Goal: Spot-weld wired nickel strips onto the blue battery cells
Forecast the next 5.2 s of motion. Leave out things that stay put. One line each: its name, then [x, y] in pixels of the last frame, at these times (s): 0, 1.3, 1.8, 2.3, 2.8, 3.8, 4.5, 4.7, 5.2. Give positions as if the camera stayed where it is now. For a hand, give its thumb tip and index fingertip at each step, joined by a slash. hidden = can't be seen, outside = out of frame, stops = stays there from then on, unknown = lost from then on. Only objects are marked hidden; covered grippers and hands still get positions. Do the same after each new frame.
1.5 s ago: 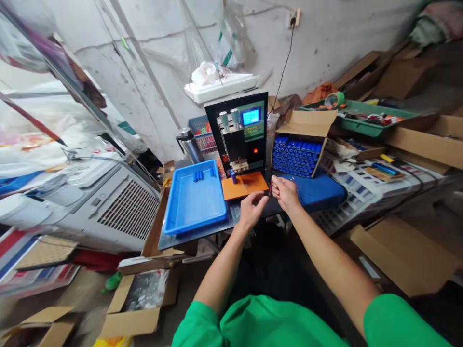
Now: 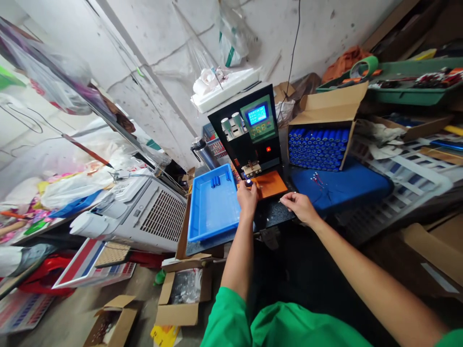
blue battery cell: [248, 183] [255, 182] [256, 182] [255, 182] [257, 182] [259, 182] [259, 182] [259, 182] [258, 186]
thin wire lead with nickel strips: [277, 200] [260, 177] [260, 177] [260, 176] [260, 178] [264, 185] [263, 189] [263, 188] [267, 182]
left hand: [255, 182]/[252, 182] [261, 182]/[261, 180] [261, 183]/[260, 180] [261, 183]/[260, 180] [261, 183]/[260, 181] [263, 195]/[264, 193] [261, 190]/[263, 193] [261, 191]/[261, 192] [264, 191]/[264, 181]
right hand: [279, 198]/[283, 202] [257, 174]/[258, 177] [257, 175]/[258, 178] [258, 175]/[258, 178] [260, 179]/[264, 182] [262, 178]/[268, 182] [262, 188]/[263, 191] [263, 186]/[264, 188] [268, 176]/[271, 180]

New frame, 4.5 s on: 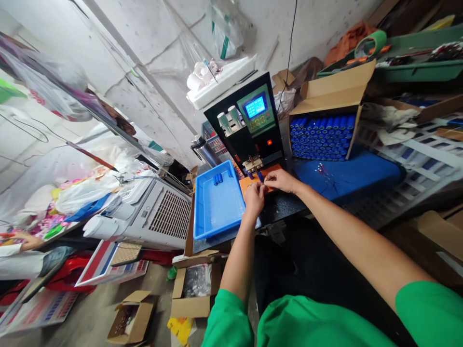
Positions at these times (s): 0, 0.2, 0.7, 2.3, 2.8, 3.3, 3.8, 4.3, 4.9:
blue battery cell: [260, 177] [260, 177] [260, 181] [259, 178] [259, 177] [260, 178] [260, 178] [263, 178] [301, 122]
thin wire lead with nickel strips: [265, 184] [266, 183] [269, 176] hidden hidden [262, 173] [265, 174] hidden hidden
left hand: [263, 185]/[265, 188] [263, 186]/[263, 187] [267, 186]/[266, 176] [263, 179]/[260, 173] [262, 179]/[260, 172] [263, 179]/[259, 172] [265, 178]/[264, 177] stops
right hand: [264, 183]/[265, 185] [265, 181]/[266, 183] [269, 171]/[273, 175] unknown

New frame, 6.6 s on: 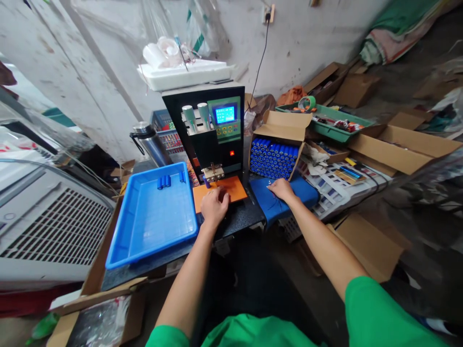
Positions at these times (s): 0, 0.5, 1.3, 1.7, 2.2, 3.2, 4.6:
blue battery cell: [206, 182] [206, 182] [206, 182] [206, 182] [206, 187] [217, 191] [216, 193]
thin wire lead with nickel strips: [269, 186] [276, 175] [245, 204] [233, 207] [238, 209] [222, 185] [221, 186]
left hand: [226, 194]/[223, 188] [227, 194]/[224, 188] [245, 212]/[245, 207] [232, 208]/[234, 211] [210, 188]/[204, 182] [221, 193]/[221, 189] [221, 194]/[219, 190]
right hand: [268, 186]/[271, 192] [273, 169]/[277, 175] [245, 188]/[249, 195] [232, 205]/[235, 205] [237, 207]/[240, 209] [221, 183]/[223, 185] [219, 185]/[220, 188]

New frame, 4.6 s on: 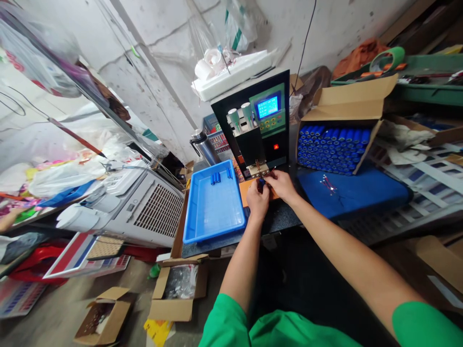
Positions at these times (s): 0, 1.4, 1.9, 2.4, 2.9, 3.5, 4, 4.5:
thin wire lead with nickel strips: [265, 177] [272, 188] [272, 188] [271, 187] [268, 189] [272, 184] stops
left hand: [265, 185]/[263, 181] [276, 198]/[273, 198] [278, 196]/[275, 197] [271, 196]/[273, 196] [266, 192]/[267, 192] [267, 195]/[270, 181] [270, 186]/[269, 187] [265, 184]/[266, 184]
right hand: [263, 176]/[264, 179] [270, 178]/[276, 185] [271, 177]/[277, 184] [271, 177]/[277, 184] [267, 189]/[272, 191] [273, 181]/[277, 185] [270, 178]/[277, 182] [269, 178]/[276, 183]

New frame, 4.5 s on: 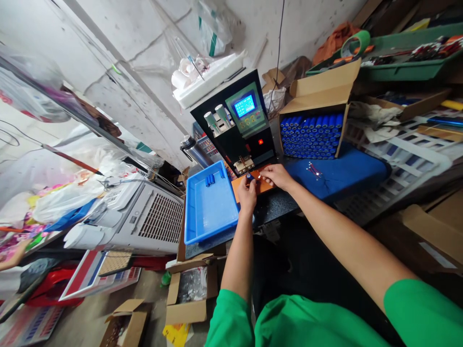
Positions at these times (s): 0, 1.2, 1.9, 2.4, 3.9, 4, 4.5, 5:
blue battery cell: [248, 179] [251, 179] [252, 179] [252, 179] [292, 146] [304, 131] hidden hidden
right hand: [256, 173]/[263, 177] [249, 171]/[256, 175] [249, 170]/[254, 176] [251, 172]/[254, 177] [285, 146]/[284, 140] [298, 133]/[299, 125] [299, 119]/[299, 117] [311, 152]/[309, 154]

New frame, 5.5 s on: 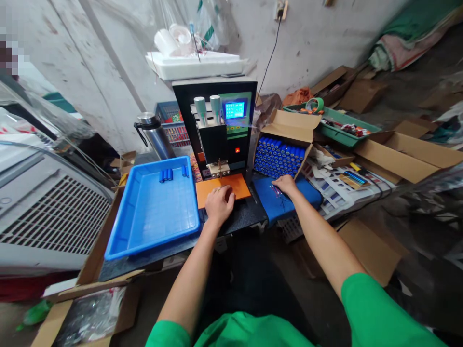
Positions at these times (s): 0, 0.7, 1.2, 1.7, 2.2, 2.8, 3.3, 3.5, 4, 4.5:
thin wire lead with nickel strips: [274, 186] [286, 178] [277, 190] [262, 225] [252, 245] [250, 272] [263, 301] [264, 312] [261, 333] outside
left hand: [232, 194]/[231, 187] [234, 198]/[233, 192] [242, 201]/[241, 196] [256, 231]/[253, 227] [253, 253]/[254, 250] [247, 278]/[247, 273] [252, 305]/[254, 294] [261, 324]/[254, 303] [258, 330]/[252, 316] outside/[251, 338]
right hand: [272, 182]/[275, 186] [283, 167]/[287, 173] [284, 174]/[284, 180] [267, 208]/[268, 214] [255, 231]/[254, 237] [254, 258]/[254, 262] [265, 282]/[265, 283] [265, 292]/[264, 290] [264, 325]/[261, 314] outside/[254, 336]

